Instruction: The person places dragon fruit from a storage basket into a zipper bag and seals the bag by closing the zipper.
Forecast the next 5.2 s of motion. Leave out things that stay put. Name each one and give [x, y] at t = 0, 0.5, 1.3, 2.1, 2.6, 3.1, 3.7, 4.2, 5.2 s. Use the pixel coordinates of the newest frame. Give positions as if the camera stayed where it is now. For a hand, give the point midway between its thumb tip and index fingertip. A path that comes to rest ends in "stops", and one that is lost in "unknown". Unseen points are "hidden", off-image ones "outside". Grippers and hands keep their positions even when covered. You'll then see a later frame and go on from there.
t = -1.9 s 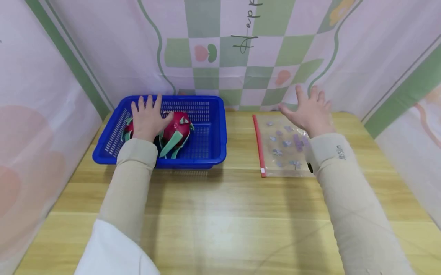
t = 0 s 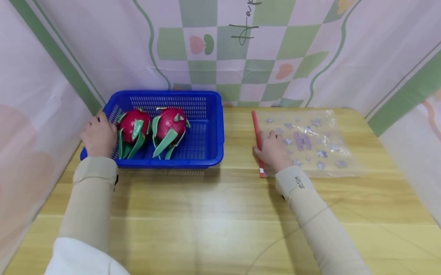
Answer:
clear bag with red zipper: [305, 144] [304, 143] [307, 133] [304, 131] [305, 133] [308, 140] [306, 135] [303, 132] [303, 133]
right hand: [266, 140] [270, 137] [280, 134] [290, 132] [291, 134] stops

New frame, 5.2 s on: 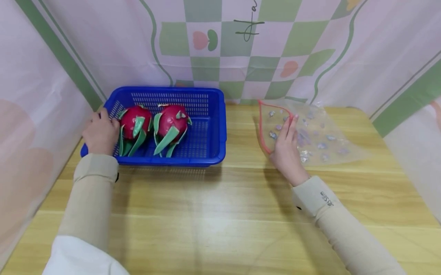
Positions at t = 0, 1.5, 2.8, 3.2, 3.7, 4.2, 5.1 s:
red dragon fruit with green leaves: [172, 124] [173, 123] [177, 122] [178, 122] [178, 122] [178, 121] [204, 91]
left hand: [119, 113] [185, 112] [191, 126] [188, 124] [188, 124] [188, 121] [211, 101]

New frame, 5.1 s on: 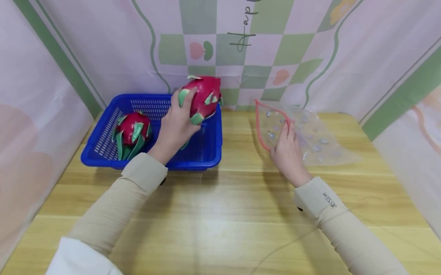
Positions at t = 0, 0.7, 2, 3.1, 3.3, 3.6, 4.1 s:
red dragon fruit with green leaves: [201, 98] [244, 110] [264, 121] [262, 119] [259, 122] [260, 123] [263, 123]
left hand: [207, 107] [245, 120] [266, 123] [262, 122] [262, 124] stops

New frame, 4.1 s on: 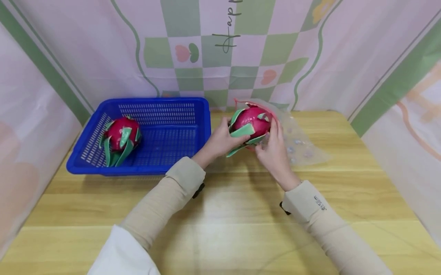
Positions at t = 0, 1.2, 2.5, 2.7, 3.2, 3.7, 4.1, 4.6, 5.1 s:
red dragon fruit with green leaves: [252, 123] [249, 120] [254, 128] [254, 127] [256, 131] [256, 132] [256, 130] [258, 126] [262, 118]
clear bag with red zipper: [287, 134] [285, 136] [281, 137] [280, 136] [278, 136] [278, 136] [278, 136] stops
left hand: [251, 127] [250, 124] [254, 127] [255, 127] [250, 133] [245, 136] [244, 131] [242, 129] [245, 124]

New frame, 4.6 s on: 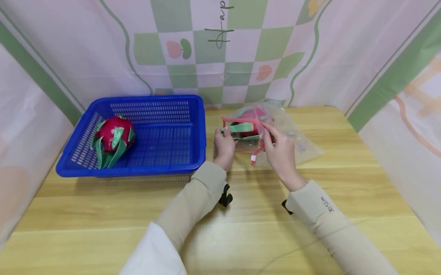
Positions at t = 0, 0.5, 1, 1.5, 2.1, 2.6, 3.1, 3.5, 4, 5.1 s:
red dragon fruit with green leaves: [254, 124] [258, 115] [256, 120] [258, 121] [259, 123] [260, 121] [265, 117] [266, 120] [264, 119] [262, 120]
left hand: [238, 127] [241, 122] [239, 122] [239, 125] [244, 121] [243, 125] [247, 126] [246, 125] [241, 126] [222, 120]

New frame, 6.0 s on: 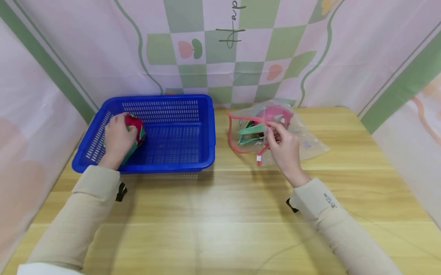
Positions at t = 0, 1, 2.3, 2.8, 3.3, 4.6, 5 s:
red dragon fruit with green leaves: [128, 132] [129, 132] [134, 130] [135, 129] [134, 128] [159, 109] [184, 112]
left hand: [139, 119] [134, 131] [139, 131] [137, 131] [137, 132] [163, 115] [187, 117]

